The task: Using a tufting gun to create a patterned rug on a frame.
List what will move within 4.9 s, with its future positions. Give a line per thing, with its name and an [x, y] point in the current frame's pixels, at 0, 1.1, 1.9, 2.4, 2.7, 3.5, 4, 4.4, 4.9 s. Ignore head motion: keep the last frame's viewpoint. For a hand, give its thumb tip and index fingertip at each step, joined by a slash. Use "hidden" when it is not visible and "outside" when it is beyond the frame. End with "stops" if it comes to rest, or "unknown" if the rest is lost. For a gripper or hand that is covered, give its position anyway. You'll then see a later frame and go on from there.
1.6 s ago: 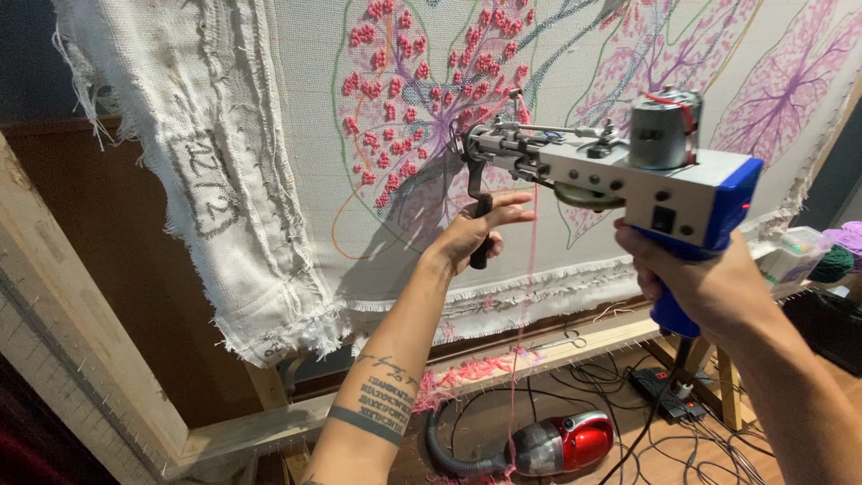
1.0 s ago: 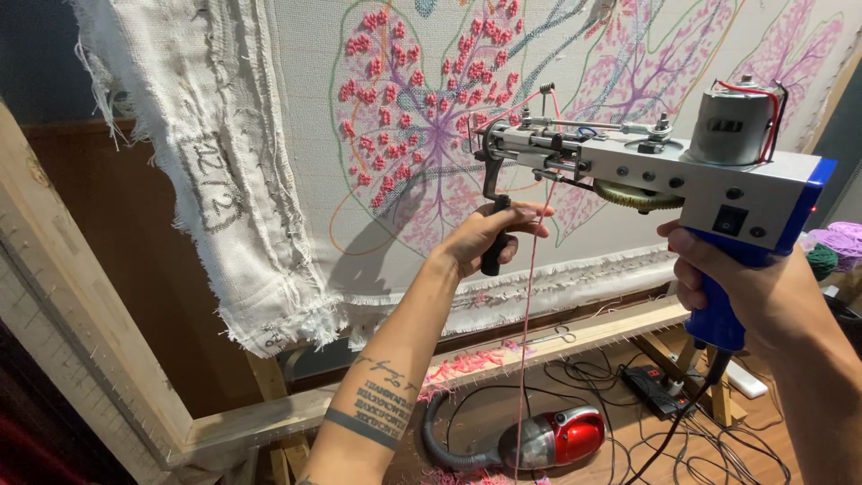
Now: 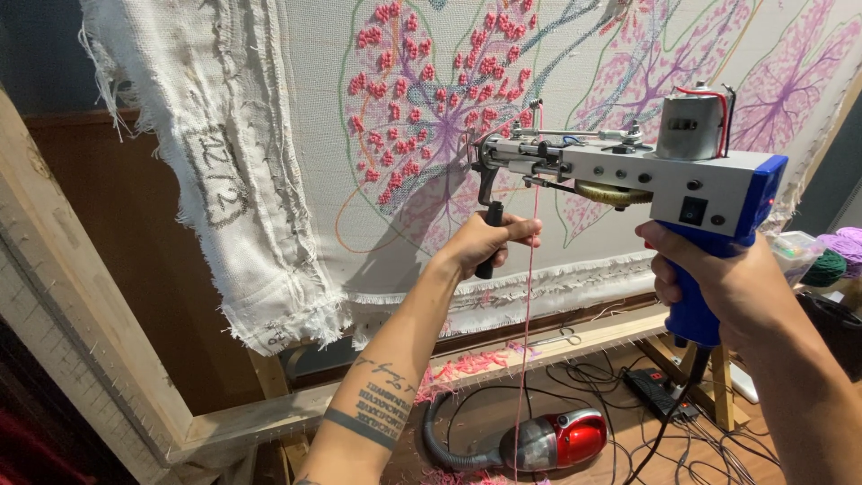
blue and silver tufting gun: [649, 178] [604, 164] [700, 184] [710, 189] [700, 199] [665, 186] [610, 170] [601, 165] [655, 177]
left hand: [536, 224]/[532, 236] [519, 189]/[522, 191] [549, 221]/[561, 217] [560, 217]/[565, 218] [555, 219]/[560, 230] [541, 216]/[540, 225] [521, 196]/[516, 210] [519, 188]/[518, 201] [537, 204]/[554, 194]
right hand: [644, 237]/[658, 236] [596, 219]/[609, 222] [698, 245]/[692, 241] [701, 255]/[684, 252] [694, 262]/[672, 252] [659, 247]/[649, 246] [598, 231]/[608, 234] [591, 226]/[603, 222] [649, 240]/[637, 234]

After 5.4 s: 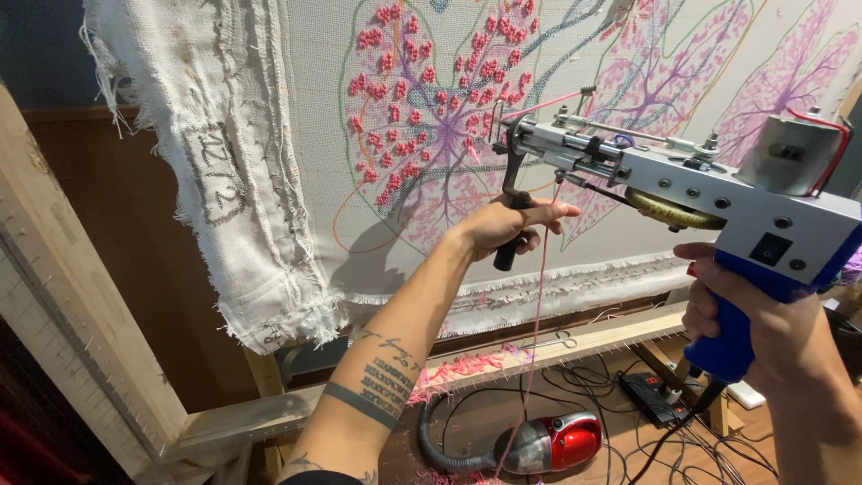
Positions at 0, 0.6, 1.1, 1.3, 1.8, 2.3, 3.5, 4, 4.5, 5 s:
blue and silver tufting gun: [722, 203] [752, 208] [694, 216] [687, 213] [673, 206] [646, 191] [681, 194] [746, 211] [751, 227] [705, 240]
left hand: [564, 208]/[575, 215] [475, 148]/[487, 151] [527, 229]/[550, 212] [558, 231]/[566, 227] [552, 253]/[546, 256] [549, 232]/[544, 232] [552, 219]/[561, 220] [566, 210]/[575, 208] [482, 153]/[499, 160] [555, 251]/[575, 237]
right hand: [698, 269]/[682, 254] [729, 275]/[707, 259] [685, 286]/[670, 273] [679, 280]/[666, 272] [668, 274]/[655, 265] [642, 258]/[634, 251] [671, 262]/[654, 249] [722, 277]/[692, 261] [734, 291]/[703, 279] [700, 307]/[682, 293]

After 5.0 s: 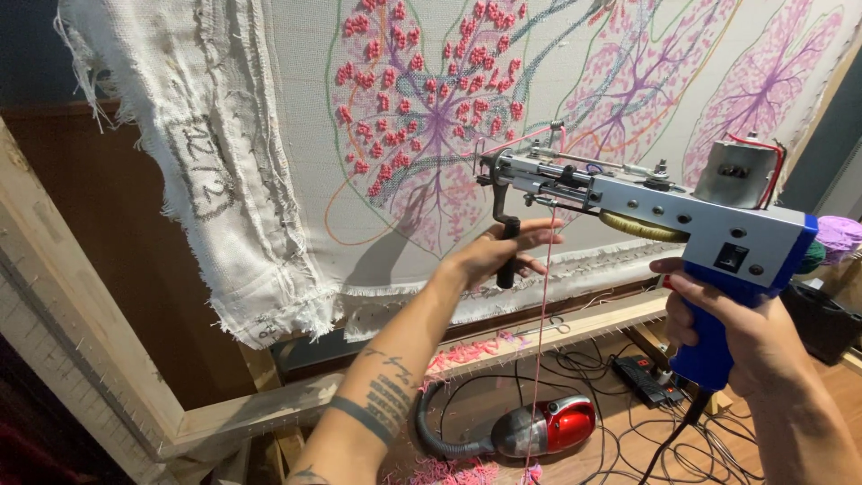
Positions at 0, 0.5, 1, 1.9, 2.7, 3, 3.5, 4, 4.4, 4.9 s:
blue and silver tufting gun: [684, 218] [684, 222] [690, 215] [662, 199] [591, 172] [593, 179] [577, 187] [584, 186] [594, 173] [587, 178]
left hand: [539, 234]/[559, 220] [557, 259]/[554, 261] [558, 233]/[561, 233] [548, 219]/[552, 224] [519, 192]/[517, 201] [520, 190]/[516, 200] [512, 191]/[517, 194] [509, 192]/[515, 194] [516, 192]/[519, 202] [518, 190]/[518, 201]
right hand: [678, 283]/[662, 271] [678, 287]/[660, 275] [681, 278]/[663, 281] [658, 261]/[655, 267] [579, 230]/[576, 233] [584, 232]/[600, 243] [663, 184]/[620, 154] [633, 220]/[617, 202] [573, 240]/[573, 241] [574, 241]/[575, 237]

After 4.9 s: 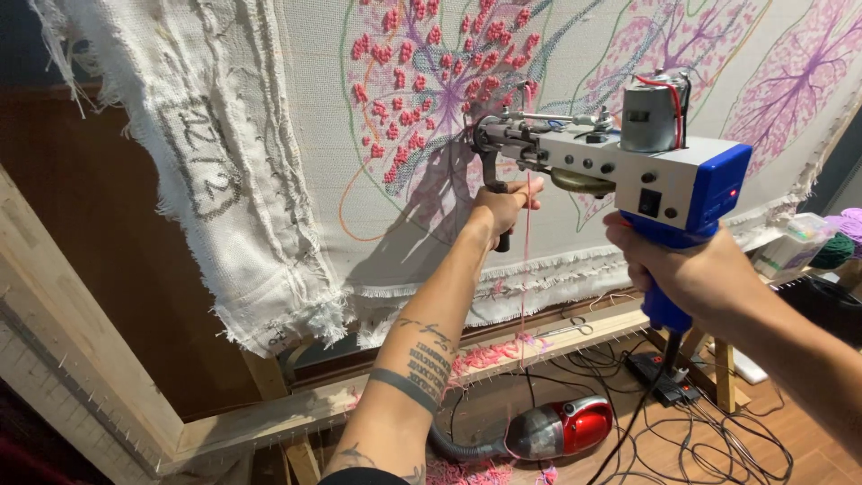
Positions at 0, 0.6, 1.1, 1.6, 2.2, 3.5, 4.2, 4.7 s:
blue and silver tufting gun: [622, 167] [615, 182] [605, 181] [628, 176] [630, 164] [723, 212] [753, 242] [771, 231]
left hand: [540, 181]/[538, 193] [529, 186]/[532, 188] [537, 184]/[527, 203] [538, 187]/[540, 194] [533, 183]/[536, 195] [586, 215]/[592, 223] [622, 210]/[610, 215] [631, 193]/[622, 195]
right hand: [613, 239]/[613, 234] [681, 240]/[687, 228] [712, 163]/[655, 134] [653, 245]/[642, 217] [614, 237]/[601, 237] [718, 292]/[688, 255] [724, 314]/[700, 280] [731, 301]/[713, 264]

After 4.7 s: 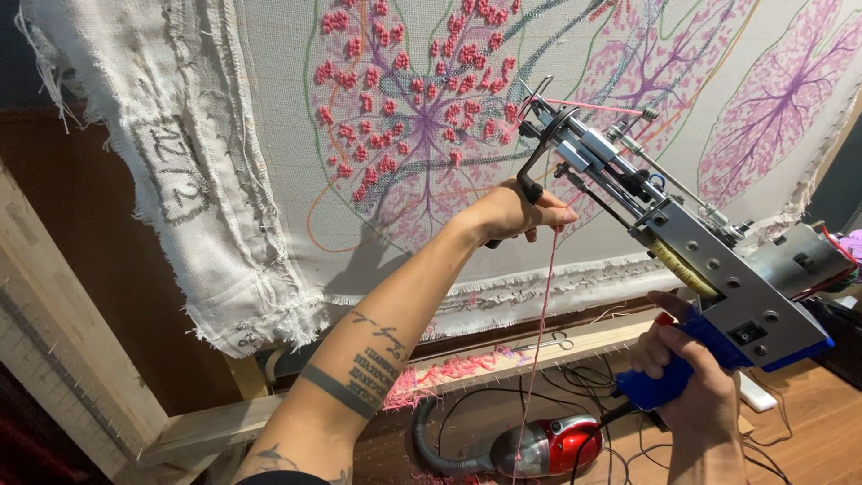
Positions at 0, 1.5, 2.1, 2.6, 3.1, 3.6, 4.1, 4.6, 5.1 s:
blue and silver tufting gun: [710, 263] [689, 278] [672, 274] [667, 274] [664, 274] [669, 273] [643, 295] [548, 313] [563, 316]
left hand: [573, 220]/[570, 220] [475, 167]/[455, 161] [456, 151]/[447, 161] [475, 177]/[464, 183] [480, 186]/[463, 151] [475, 215]/[460, 155] [501, 300]/[489, 278] [414, 319]/[433, 303] [439, 325]/[454, 309]
right hand: [669, 335]/[654, 295] [656, 338]/[642, 298] [644, 342]/[629, 301] [637, 344]/[621, 299] [639, 342]/[620, 298] [640, 341]/[624, 303] [635, 360]/[606, 327] [546, 375]/[523, 355] [567, 373]/[541, 352]

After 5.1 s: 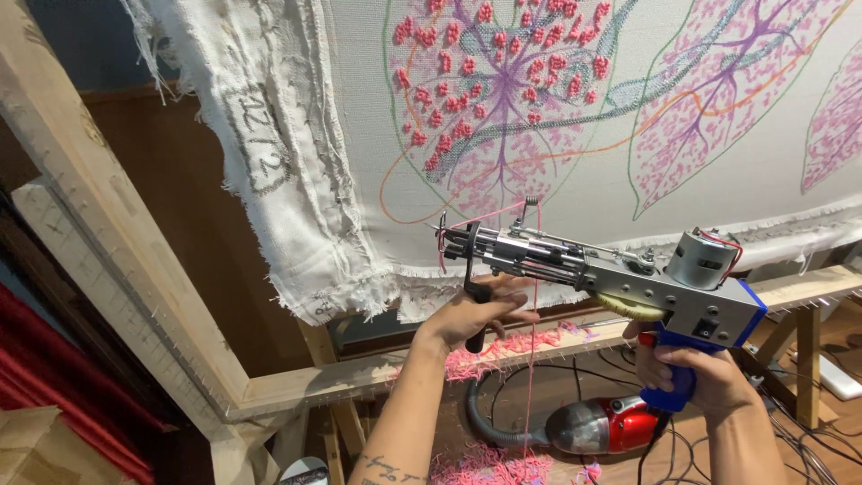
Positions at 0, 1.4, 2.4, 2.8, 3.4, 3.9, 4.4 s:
blue and silver tufting gun: [663, 296] [681, 295] [691, 297] [698, 289] [771, 243] [814, 218] [800, 194]
left hand: [522, 301]/[533, 285] [528, 302]/[552, 295] [549, 282]/[556, 295] [546, 284]/[550, 299] [576, 250]/[592, 257] [619, 201]/[629, 220] [612, 180]/[621, 204]
right hand: [664, 357]/[632, 333] [681, 360]/[644, 329] [690, 361]/[652, 330] [694, 359]/[658, 330] [793, 327]/[768, 298] [797, 291]/[787, 278] [782, 265]/[777, 254]

